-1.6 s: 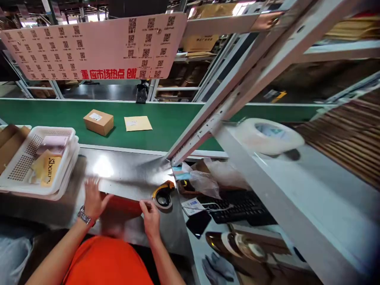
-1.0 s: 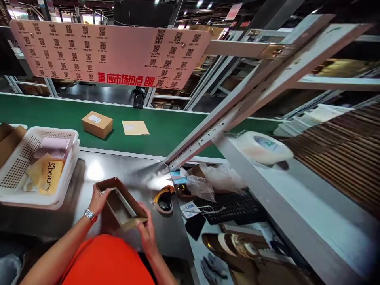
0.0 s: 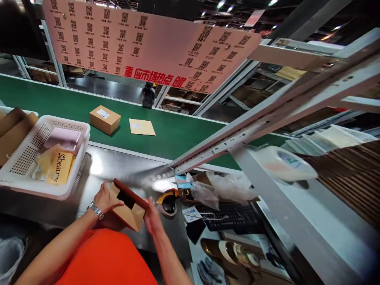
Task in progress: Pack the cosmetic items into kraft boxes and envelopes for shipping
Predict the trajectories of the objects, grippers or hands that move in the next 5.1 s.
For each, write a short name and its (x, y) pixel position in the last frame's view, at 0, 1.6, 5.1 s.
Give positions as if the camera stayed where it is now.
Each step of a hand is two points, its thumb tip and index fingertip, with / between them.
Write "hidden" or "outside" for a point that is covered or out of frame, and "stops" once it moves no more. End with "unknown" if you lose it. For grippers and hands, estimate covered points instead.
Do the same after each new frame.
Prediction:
open kraft cardboard box: (127, 206) (124, 216) hidden
yellow tape dispenser: (168, 203) (133, 207) hidden
left hand: (122, 201)/(111, 182) (120, 190)/(123, 189) unknown
right hand: (145, 197)/(136, 198) (144, 209)/(138, 206) unknown

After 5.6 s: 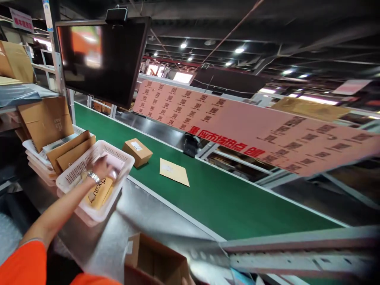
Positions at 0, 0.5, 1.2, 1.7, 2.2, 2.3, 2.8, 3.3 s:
pink cosmetic box: (114, 163) (115, 160) (169, 254) (153, 243) (147, 244) (153, 246) (159, 247) (159, 247)
yellow printed envelope: (100, 192) (100, 192) (100, 192) (100, 192) (102, 189) (102, 189) (98, 186) (86, 170)
left hand: (116, 172)/(114, 164) (110, 153)/(102, 150) (151, 261)/(155, 227) (98, 186)/(99, 181) unknown

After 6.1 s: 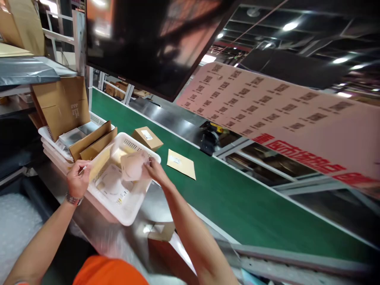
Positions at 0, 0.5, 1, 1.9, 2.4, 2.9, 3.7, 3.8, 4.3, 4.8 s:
yellow printed envelope: (101, 162) (110, 170) (96, 161) (86, 156) (89, 161) (93, 158) (105, 164) (105, 163) (98, 159) (100, 163)
white face mask pouch: (134, 165) (162, 178) (163, 179) (119, 186) (118, 183) (118, 183) (118, 183) (118, 183) (111, 177) (112, 180)
bundle of pale yellow packets: (121, 156) (121, 156) (121, 156) (121, 156) (124, 159) (132, 154) (129, 161) stops
left hand: (90, 165)/(89, 166) (98, 168)/(95, 170) (73, 158)/(69, 160) (67, 156)/(63, 159) (70, 161)/(66, 164) (81, 159)/(75, 162) (90, 164)/(86, 167) (89, 163)/(85, 166) (80, 160)/(75, 163) (84, 164)/(82, 165)
right hand: (143, 164)/(145, 164) (170, 178)/(184, 168) (171, 180)/(179, 168) (127, 179)/(122, 175) (128, 171)/(130, 164) (141, 156)/(140, 157) (122, 177)/(122, 172) (124, 177)/(123, 173) (114, 162)/(117, 162) (122, 164)/(120, 159)

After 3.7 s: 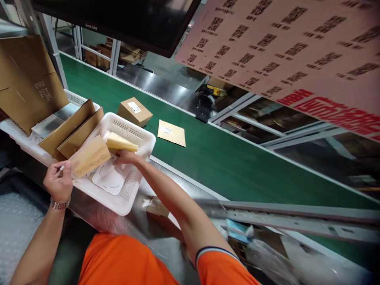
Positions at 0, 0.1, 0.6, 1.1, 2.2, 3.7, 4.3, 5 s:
yellow printed envelope: (89, 157) (89, 156) (78, 153) (80, 157) (161, 268) (140, 226) (130, 222) (142, 226)
white face mask pouch: (109, 178) (109, 178) (100, 169) (104, 169) (104, 169) (104, 169) (101, 170) (120, 152)
left hand: (69, 162)/(66, 165) (68, 161)/(65, 164) (52, 161)/(49, 165) (57, 167)/(56, 167) (157, 269)/(158, 266) (130, 222)/(128, 229) (121, 235)/(123, 235) (138, 237)/(135, 239)
right hand: (114, 164)/(114, 158) (117, 163)/(115, 159) (101, 152)/(105, 150) (112, 151)/(110, 145) (175, 272)/(171, 274) (152, 232)/(157, 239) (107, 175)/(109, 161) (127, 151)/(131, 145)

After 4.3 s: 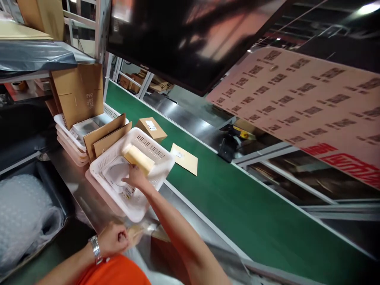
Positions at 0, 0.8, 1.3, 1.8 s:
yellow printed envelope: (135, 235) (146, 245) (134, 236) (134, 236)
white face mask pouch: (119, 174) (140, 163) (167, 165) (198, 237)
left hand: (125, 243)/(127, 244) (142, 253)/(138, 255) (116, 179)/(117, 179) (120, 173)/(117, 173)
right hand: (123, 181)/(127, 168) (146, 164)/(151, 160) (174, 169)/(177, 169) (208, 249)/(208, 239)

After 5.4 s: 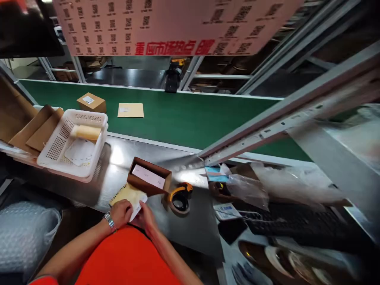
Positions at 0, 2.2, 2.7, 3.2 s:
yellow printed envelope: (126, 197) (152, 167) (146, 170) (127, 165)
left hand: (131, 209)/(132, 212) (86, 155)/(85, 149) (78, 161)/(77, 149) (79, 146)/(73, 146)
right hand: (138, 199)/(134, 202) (170, 170)/(166, 171) (149, 177)/(148, 176) (112, 149)/(112, 150)

